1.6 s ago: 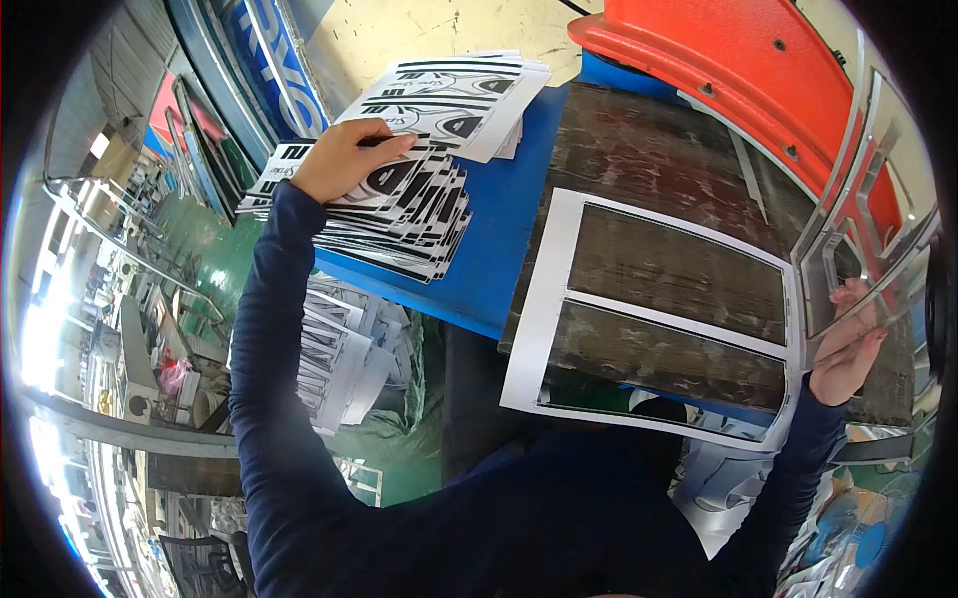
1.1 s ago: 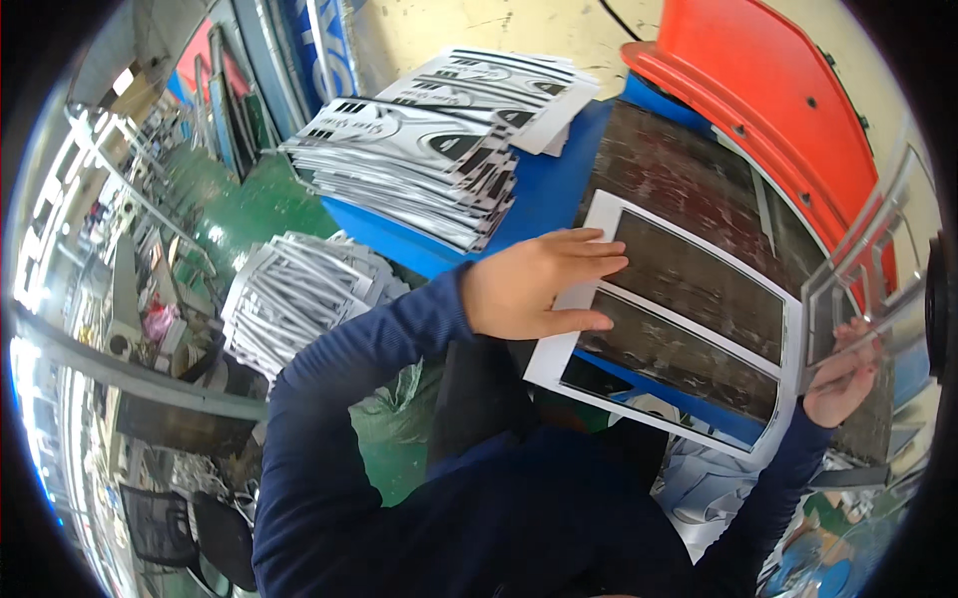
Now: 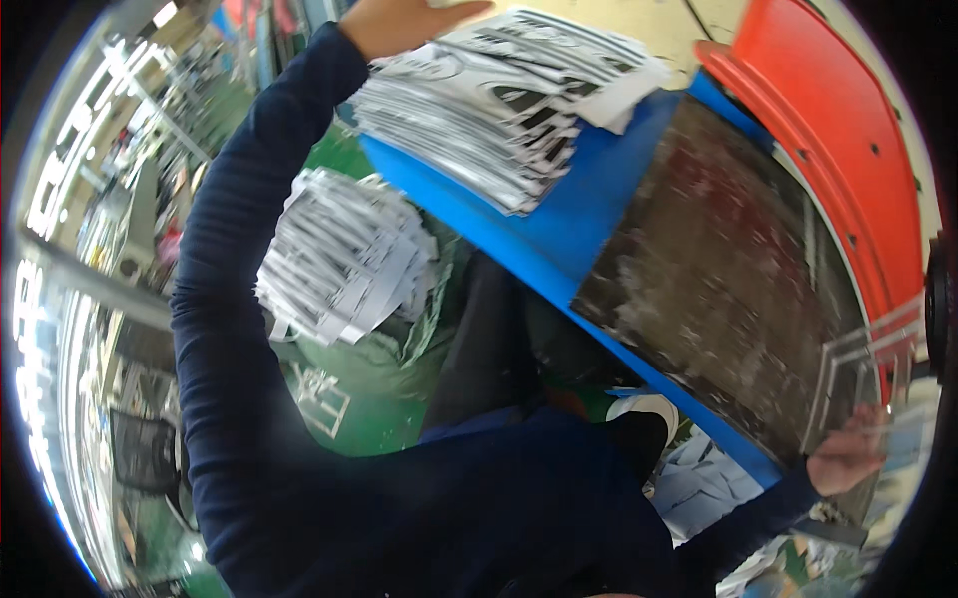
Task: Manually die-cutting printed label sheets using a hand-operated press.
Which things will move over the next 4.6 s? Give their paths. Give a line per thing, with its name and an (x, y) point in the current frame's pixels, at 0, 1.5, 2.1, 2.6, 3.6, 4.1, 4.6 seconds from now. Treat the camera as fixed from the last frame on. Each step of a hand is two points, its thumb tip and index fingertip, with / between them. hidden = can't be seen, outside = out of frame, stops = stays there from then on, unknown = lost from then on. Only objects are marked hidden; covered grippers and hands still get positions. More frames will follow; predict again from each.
clear acrylic cutting die: (865, 392) (908, 392) (900, 351) (752, 312) (743, 321) (764, 343) (767, 342)
printed label sheet: hidden (738, 255) (733, 297) stops
left hand: (478, 12)/outside (709, 314)/(755, 312) (706, 340)/(757, 264) (612, 316)/(656, 193) (579, 323)/(649, 213) (591, 319)/(632, 205) (594, 319)/(633, 204)
right hand: (881, 466)/(882, 409) (876, 468)/(872, 402) (854, 437)/(876, 410) (743, 411)/(792, 373) (746, 431)/(804, 362) (758, 439)/(829, 365) (754, 445)/(825, 365)

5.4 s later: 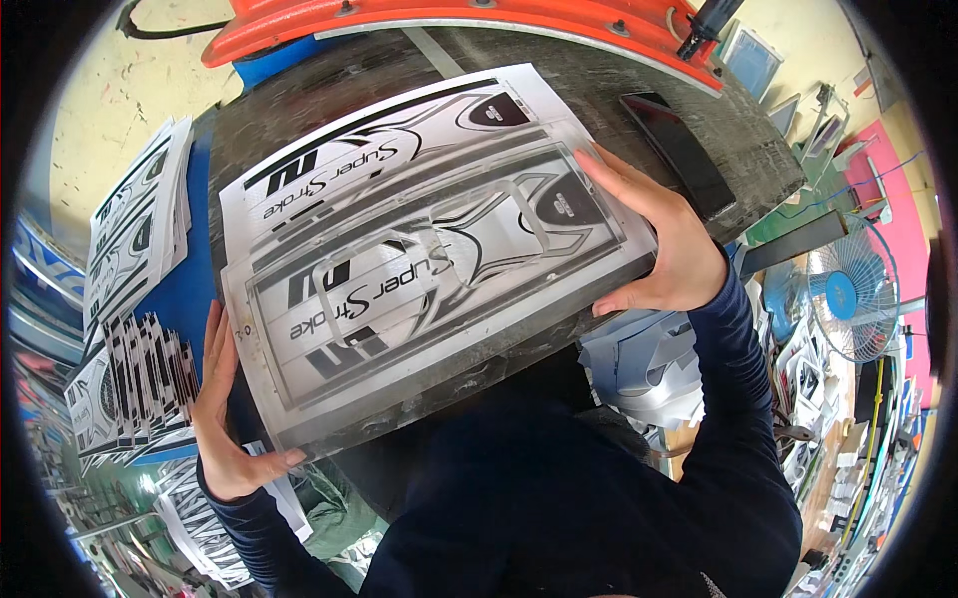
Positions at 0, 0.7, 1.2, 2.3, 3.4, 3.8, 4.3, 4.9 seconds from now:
clear acrylic cutting die: (437, 278) (363, 304) (363, 299) (375, 322) stops
red press swing arm: (479, 15) (479, 15) (479, 15) outside (320, 33) (330, 210) (373, 191) (430, 170)
left hand: (313, 459)/(233, 318) (324, 447)/(239, 310) (324, 445)/(239, 313) (264, 401)/(204, 305) unknown
right hand: (597, 314)/(585, 153) (610, 304)/(594, 150) (614, 300)/(593, 150) outside unknown

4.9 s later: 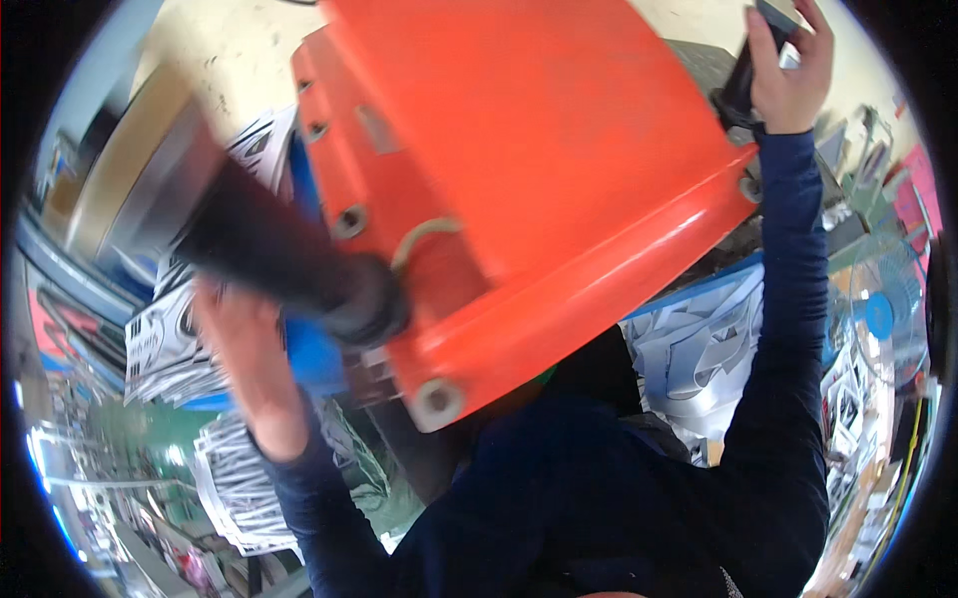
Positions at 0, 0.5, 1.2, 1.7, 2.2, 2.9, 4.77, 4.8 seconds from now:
clear acrylic cutting die: (374, 374) (374, 374) (374, 374) (374, 374) (427, 249) (725, 120) (703, 80) (707, 83)
red press swing arm: (524, 164) (541, 62) (591, 15) (503, 35) stops
Super Stroke cut label: hidden hidden hidden hidden hidden (533, 246) (166, 325) (166, 325)
left hand: (268, 359)/(205, 235) (359, 335)/(344, 262) (363, 330)/(346, 261) (361, 336)/(344, 262) (370, 337)/(344, 264) (524, 303)/(508, 219) (456, 265)/(436, 182) (469, 267)/(449, 183)
right hand: (763, 16)/outside (839, 63)/(749, 12) (746, 3)/(749, 9) (596, 276)/(588, 191) (597, 286)/(600, 206) (786, 169)/(711, 125) (781, 163)/(722, 116) (778, 161)/(723, 115)

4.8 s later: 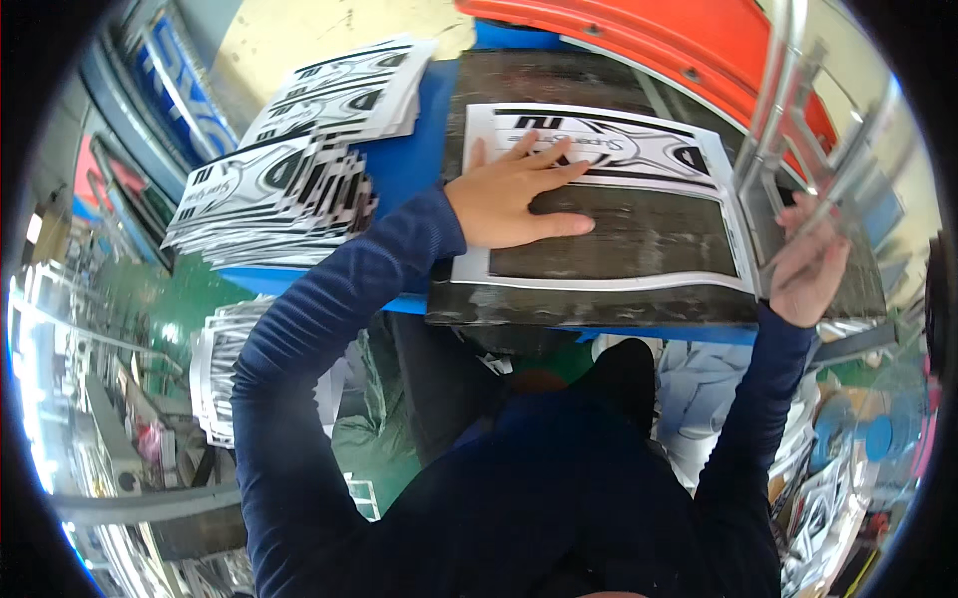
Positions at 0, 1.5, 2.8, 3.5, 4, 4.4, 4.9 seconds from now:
clear acrylic cutting die: (816, 157) (590, 199) (610, 207) (617, 203) (614, 203) (607, 212) (598, 218)
printed label sheet: (602, 191) (604, 269) stops
left hand: (572, 234)/(576, 157) (469, 287)/(456, 173) (436, 288)/(437, 181) (440, 285)/(426, 184) (440, 284)/(428, 182) (437, 292)/(434, 184) unknown
right hand: (845, 247)/(812, 193) (654, 285)/(677, 221) (703, 291)/(727, 186) (700, 295)/(726, 185) (699, 292)/(725, 185) (705, 291)/(725, 189) (708, 290)/(728, 190)

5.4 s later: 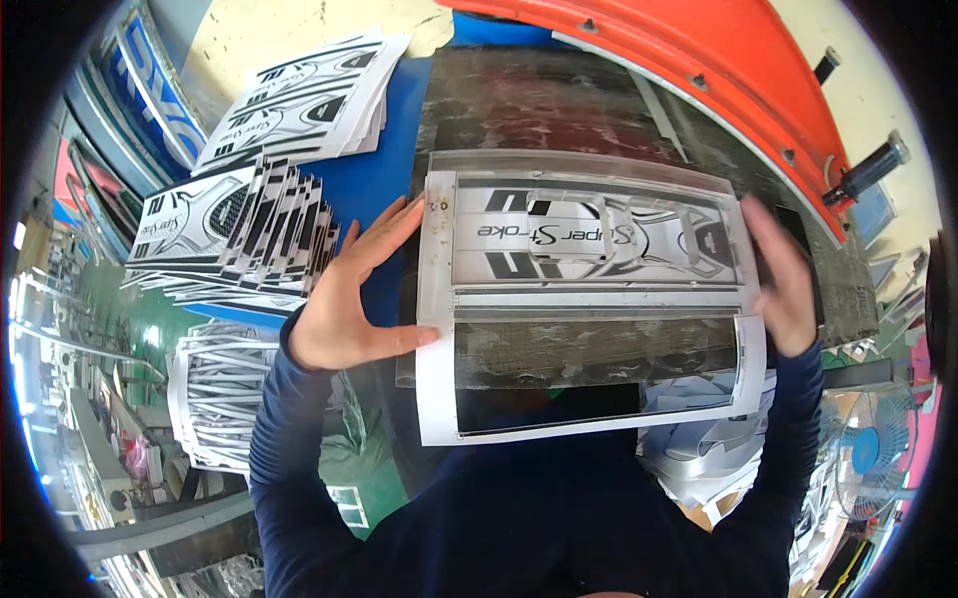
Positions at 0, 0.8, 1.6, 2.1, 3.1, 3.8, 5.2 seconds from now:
clear acrylic cutting die: (596, 236) (600, 257) (600, 257) (600, 257) (600, 257) (600, 257) (575, 220)
red press swing arm: (718, 67) (710, 47) (671, 184) (577, 190) (655, 167) (691, 44) (728, 77)
left hand: (432, 337)/(423, 209) (430, 284)/(389, 170) unknown
right hand: (742, 298)/(760, 204) (879, 151)/(874, 158) unknown

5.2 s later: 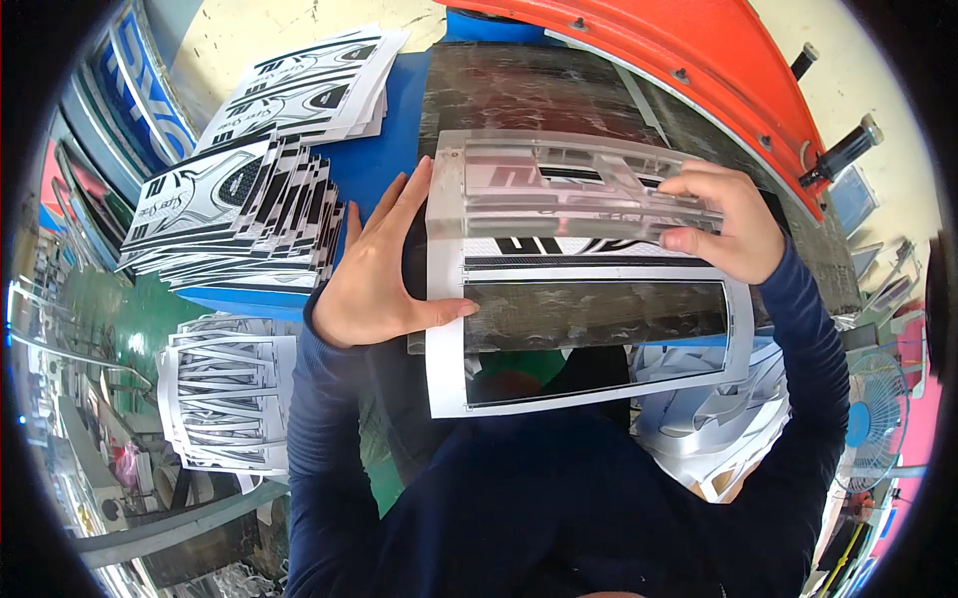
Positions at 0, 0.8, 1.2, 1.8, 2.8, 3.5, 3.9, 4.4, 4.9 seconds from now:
clear acrylic cutting die: (576, 187) (824, 195) (832, 203) (835, 196) (815, 147) (796, 199) (829, 165) (837, 184) (854, 200)
printed label sheet: (596, 274) (596, 274) (596, 274) (596, 274) (581, 268) (252, 407) stops
Super Stroke cut label: hidden (620, 224) (640, 221) (522, 86) (137, 230) stops
printed label sheet: hidden hidden hidden hidden (290, 88) (290, 88) (345, 72) (300, 58) (562, 165)
left hand: (463, 306)/(427, 164) (599, 270)/(616, 204) (608, 283)/(618, 205) (448, 69)/(438, 49) (433, 328)/(450, 281) (99, 290)/(91, 263) (333, 119)/(334, 92) (275, 38)/(275, 28) (520, 215)/(573, 167)
right hand: (665, 254)/(668, 202) (825, 249)/(783, 192) (827, 256)/(775, 195) (819, 252)/(778, 197) (823, 250)/(797, 200) (837, 275)/(801, 214) (831, 271)/(791, 216) (835, 275)/(793, 216) (843, 280)/(797, 221)

